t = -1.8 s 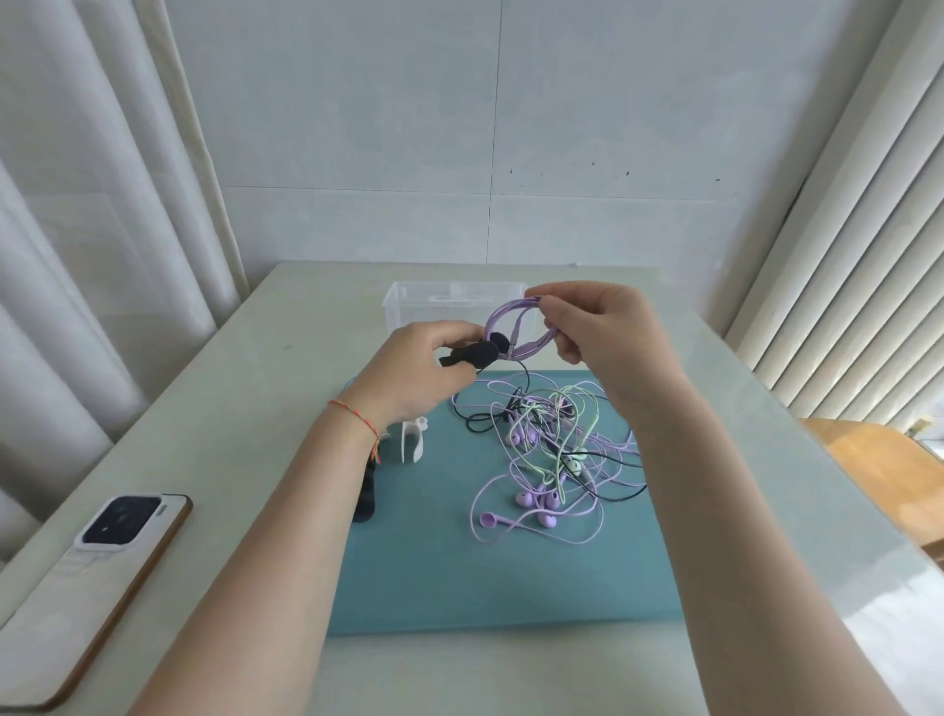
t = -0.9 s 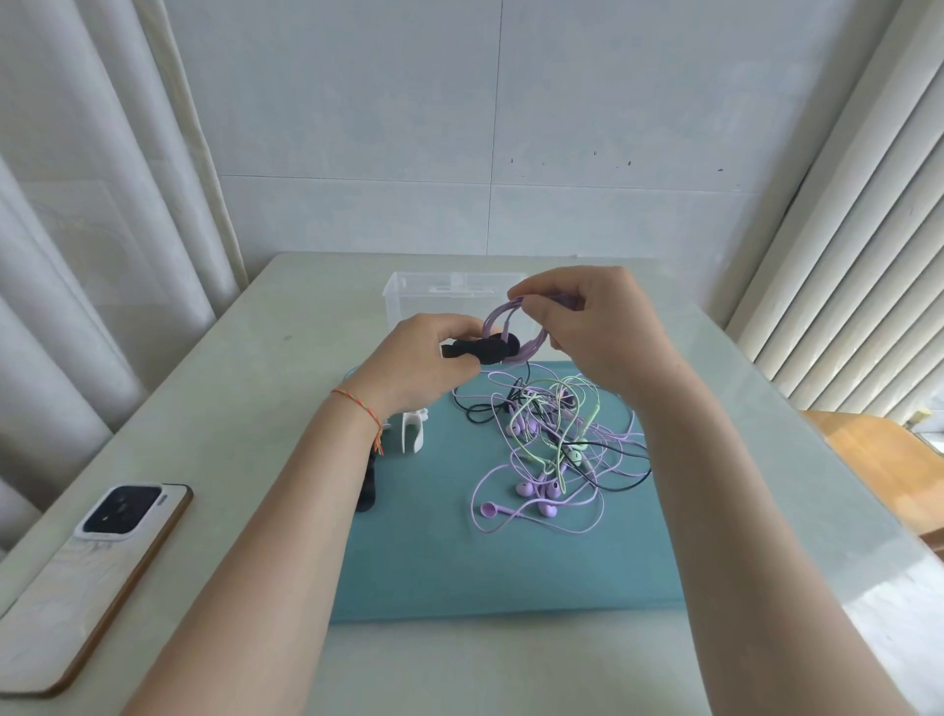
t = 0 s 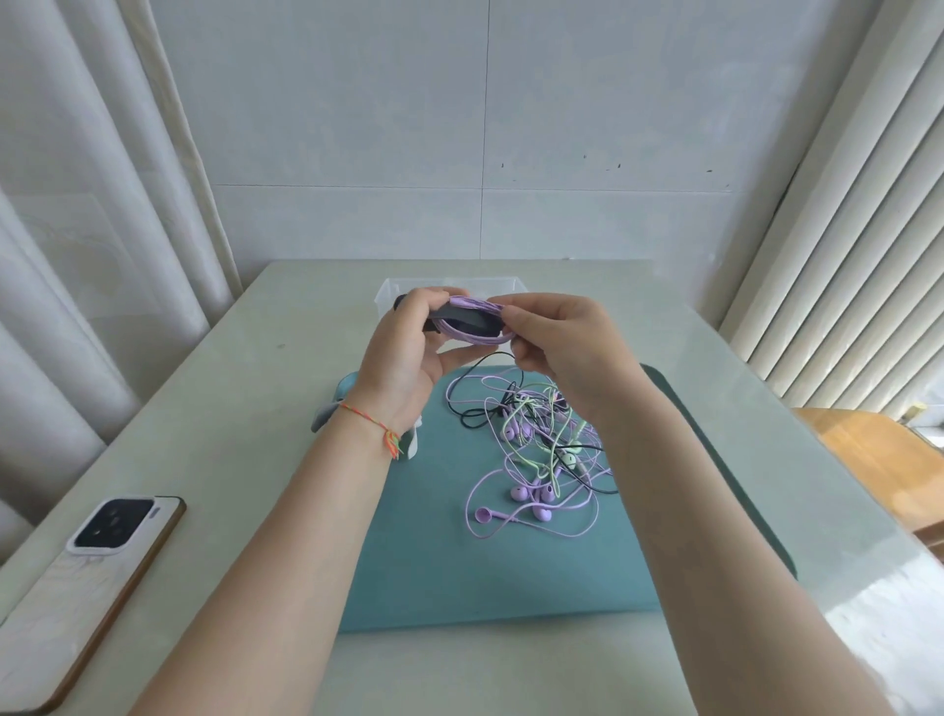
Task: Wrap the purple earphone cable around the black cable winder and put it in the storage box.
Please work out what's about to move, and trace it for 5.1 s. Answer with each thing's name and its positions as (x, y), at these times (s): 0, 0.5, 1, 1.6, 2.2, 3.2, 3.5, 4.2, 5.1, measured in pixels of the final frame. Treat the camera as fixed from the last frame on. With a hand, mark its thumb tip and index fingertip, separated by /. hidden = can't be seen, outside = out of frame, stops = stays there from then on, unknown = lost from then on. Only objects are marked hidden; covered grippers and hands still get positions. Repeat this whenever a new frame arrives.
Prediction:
coiled purple earphones: (474, 320) (483, 341) (489, 342) (493, 362) (502, 395) (496, 375) (504, 388) (509, 390) (492, 334)
black cable winder: (459, 317) (465, 341) (481, 370) (482, 385) (469, 374) (493, 358) (502, 375) (500, 382) (480, 335)
left hand: (450, 298)/(475, 302) (456, 306)/(486, 326) (475, 294)/(495, 350) (479, 309)/(501, 377) (471, 339)/(500, 380) (510, 365)/(508, 331) (506, 371)/(506, 356) (503, 369)/(502, 363) (475, 321)/(475, 330)
right hand: (506, 314)/(484, 309) (511, 317)/(491, 315) (519, 312)/(495, 309) (513, 325)/(494, 326) (512, 351)/(491, 359) (509, 335)/(494, 341) (509, 345)/(493, 356) (515, 354)/(493, 360) (507, 341)/(525, 332)

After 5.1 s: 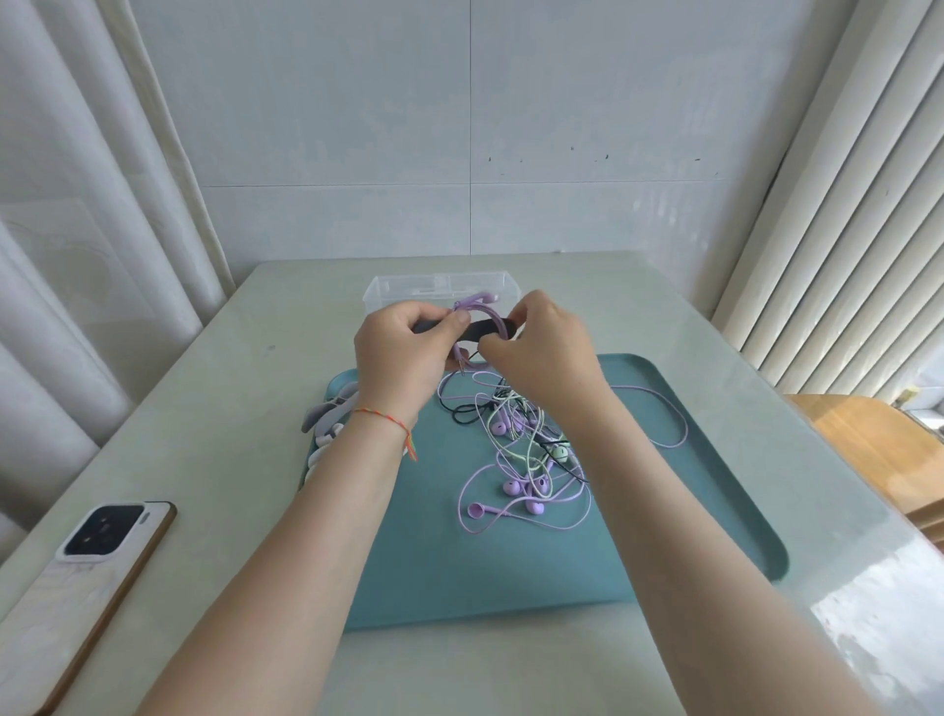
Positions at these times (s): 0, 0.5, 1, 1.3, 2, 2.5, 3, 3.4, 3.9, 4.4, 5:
coiled purple earphones: (479, 328) (483, 319) (474, 316) (464, 315) (488, 317) (491, 324) (485, 325) (489, 323) (482, 309) stops
black cable winder: (468, 329) (472, 321) (466, 318) (455, 316) (480, 323) (486, 331) (482, 335) (480, 329) (467, 315) (464, 312) (454, 311)
left hand: (462, 315)/(462, 324) (460, 311)/(463, 319) (451, 300)/(450, 314) (438, 298)/(439, 311) (465, 307)/(462, 322) (468, 312)/(465, 325) (459, 307)/(455, 324) (465, 308)/(461, 320) (464, 303)/(460, 316) (463, 299)/(454, 305) (469, 302)/(456, 300)
right hand: (494, 335)/(513, 325) (524, 318)/(512, 311) (502, 334)/(498, 318) (483, 323)/(490, 312) (517, 318)/(512, 308) (518, 339)/(518, 344) (510, 339)/(517, 334) (528, 329)/(516, 338) (506, 297)/(500, 315) (506, 305)/(500, 304) (509, 308)/(500, 312)

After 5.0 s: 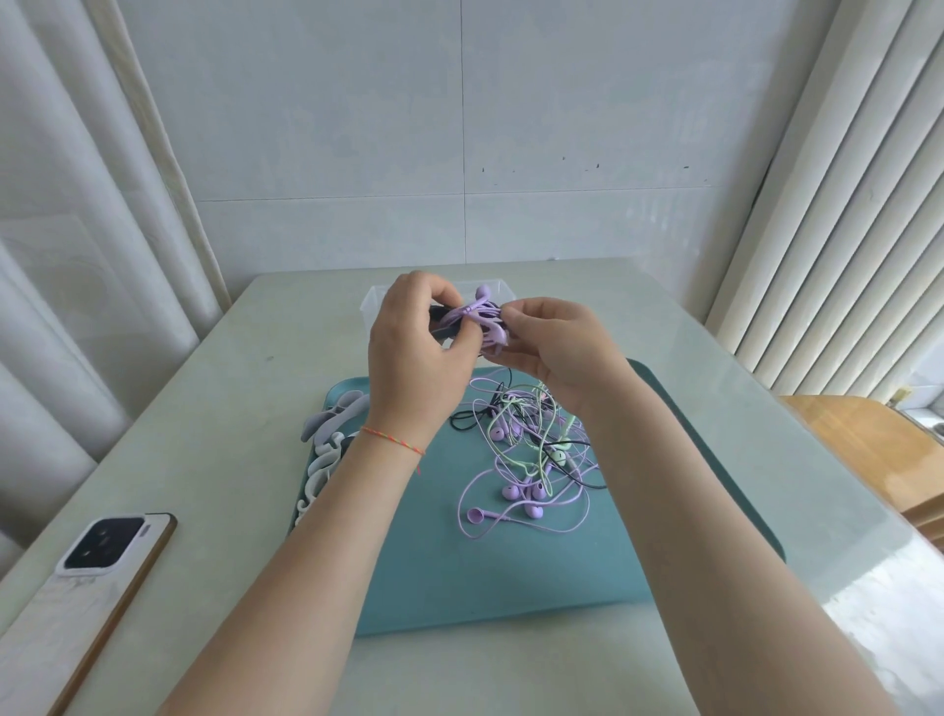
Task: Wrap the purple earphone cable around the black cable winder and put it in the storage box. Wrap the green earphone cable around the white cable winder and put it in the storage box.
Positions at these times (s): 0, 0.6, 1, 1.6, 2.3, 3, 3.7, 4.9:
coiled purple earphones: (479, 319) (465, 322) (463, 338) (456, 342) (467, 319) (417, 247) (420, 354) (420, 354)
black cable winder: (450, 319) (458, 307) (464, 311) (467, 320) (471, 287) (405, 213) (410, 341) (410, 341)
white cable winder: hidden hidden hidden (397, 429) (397, 429) (397, 429) (397, 429) (434, 380)
left hand: (465, 310)/(452, 309) (434, 294)/(440, 307) (442, 301)/(443, 318) (464, 305)/(458, 310) (430, 280)/(444, 282) (353, 247)/(353, 245) (355, 298)/(372, 290) (438, 386)/(417, 407)
right hand: (504, 315)/(495, 320) (494, 305)/(492, 299) (480, 317)/(494, 322) (491, 319)/(485, 312) (512, 307)/(525, 295) (451, 235)/(456, 226) (435, 312)/(446, 312) (452, 362)/(460, 355)

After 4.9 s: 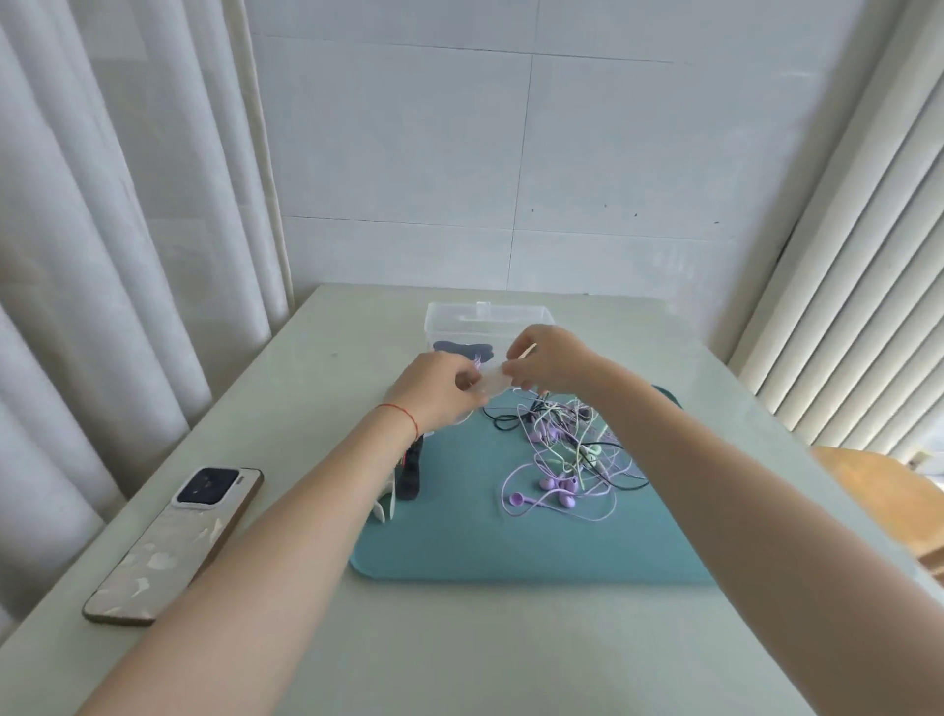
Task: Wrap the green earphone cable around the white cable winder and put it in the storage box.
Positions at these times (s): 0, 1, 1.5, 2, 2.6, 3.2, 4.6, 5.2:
white cable winder: (493, 378) (515, 426) stops
green earphones: (583, 450) (553, 431) (592, 362) (653, 354) (618, 344) (626, 360) (613, 346) (609, 332)
black earphones: (531, 418) (531, 418) (561, 400) (566, 413) (580, 399) (586, 415) (577, 418) (575, 421)
left hand: (492, 385)/(471, 402) (552, 376)/(561, 389) (584, 331)/(577, 328) (576, 253)/(574, 275) (614, 322)/(618, 329) (663, 321)/(661, 318) (631, 310)/(633, 316) (574, 287)/(580, 301)
right hand: (505, 366)/(512, 362) (557, 461)/(575, 462) (651, 272)/(648, 282) (675, 336)/(681, 348) (665, 242)/(661, 278) (649, 265)/(640, 289) (633, 289)/(636, 298) (636, 273)/(629, 287)

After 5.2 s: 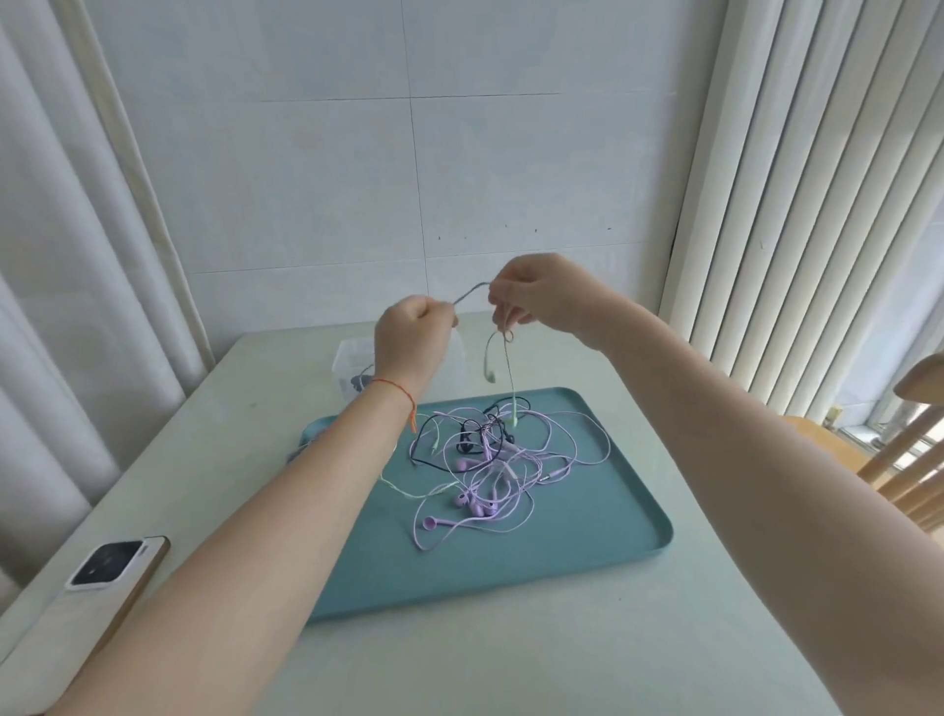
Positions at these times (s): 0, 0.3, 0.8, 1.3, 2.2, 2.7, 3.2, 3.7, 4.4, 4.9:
green earphones: (494, 347) (487, 369) (494, 329) (518, 372) (513, 371) (502, 299) (475, 371) (478, 353) (458, 316) (498, 326)
left hand: (445, 312)/(453, 323) (480, 302)/(480, 336) (440, 344)/(434, 357) (486, 362)/(482, 381) (487, 339)/(487, 359) (449, 340)/(458, 355) (483, 344)/(486, 353) (446, 351)/(452, 375) (385, 331)/(387, 335) (456, 299)/(457, 325)
right hand: (496, 292)/(492, 305) (477, 327)/(481, 341) (562, 313)/(553, 330) (539, 333)/(520, 341) (507, 333)/(488, 323) (552, 267)/(538, 280) (487, 351)/(471, 343) (503, 340)/(499, 345) (515, 317)/(513, 321) (493, 291)/(482, 301)

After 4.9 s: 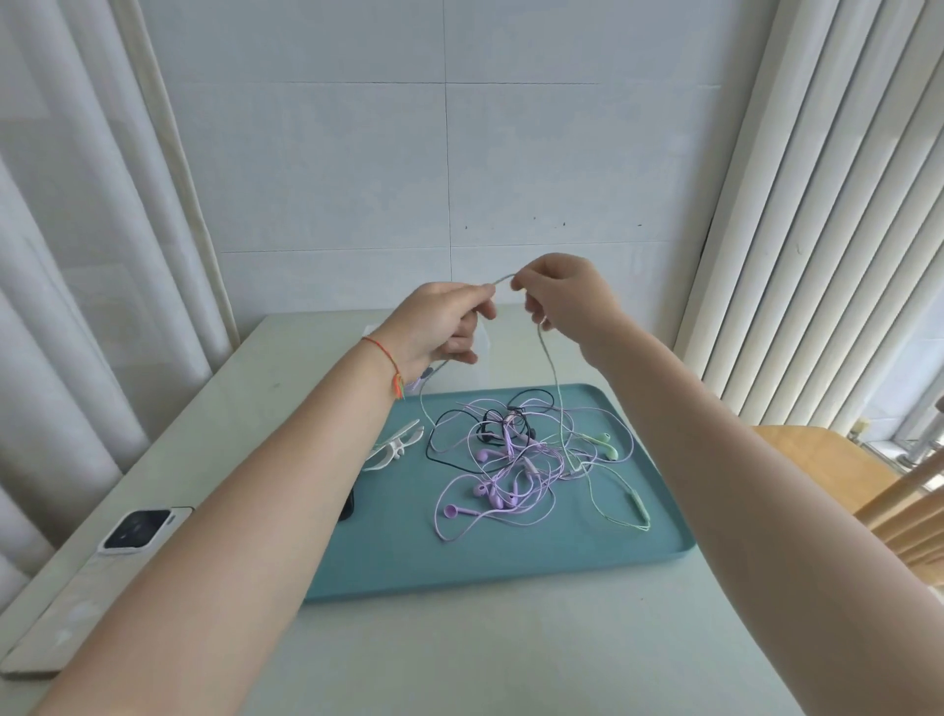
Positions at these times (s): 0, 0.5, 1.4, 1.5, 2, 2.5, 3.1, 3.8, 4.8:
green earphones: (531, 317) (495, 357) (476, 358) (470, 354) (465, 375) (466, 360) (438, 353) (456, 358) (435, 358)
left hand: (490, 288)/(489, 314) (467, 315)/(468, 333) (458, 344)/(460, 361) (449, 347)/(453, 361) (441, 365)/(447, 374) (469, 355)/(476, 367) (427, 320)/(440, 310) (420, 327)/(427, 326) (414, 324)/(419, 325)
right hand: (527, 281)/(516, 292) (521, 303)/(499, 299) (493, 340)/(459, 337) (488, 328)/(464, 338) (475, 352)/(463, 346) (484, 344)/(471, 352) (443, 343)/(453, 350) (422, 356)/(444, 359) (442, 359)/(449, 393)

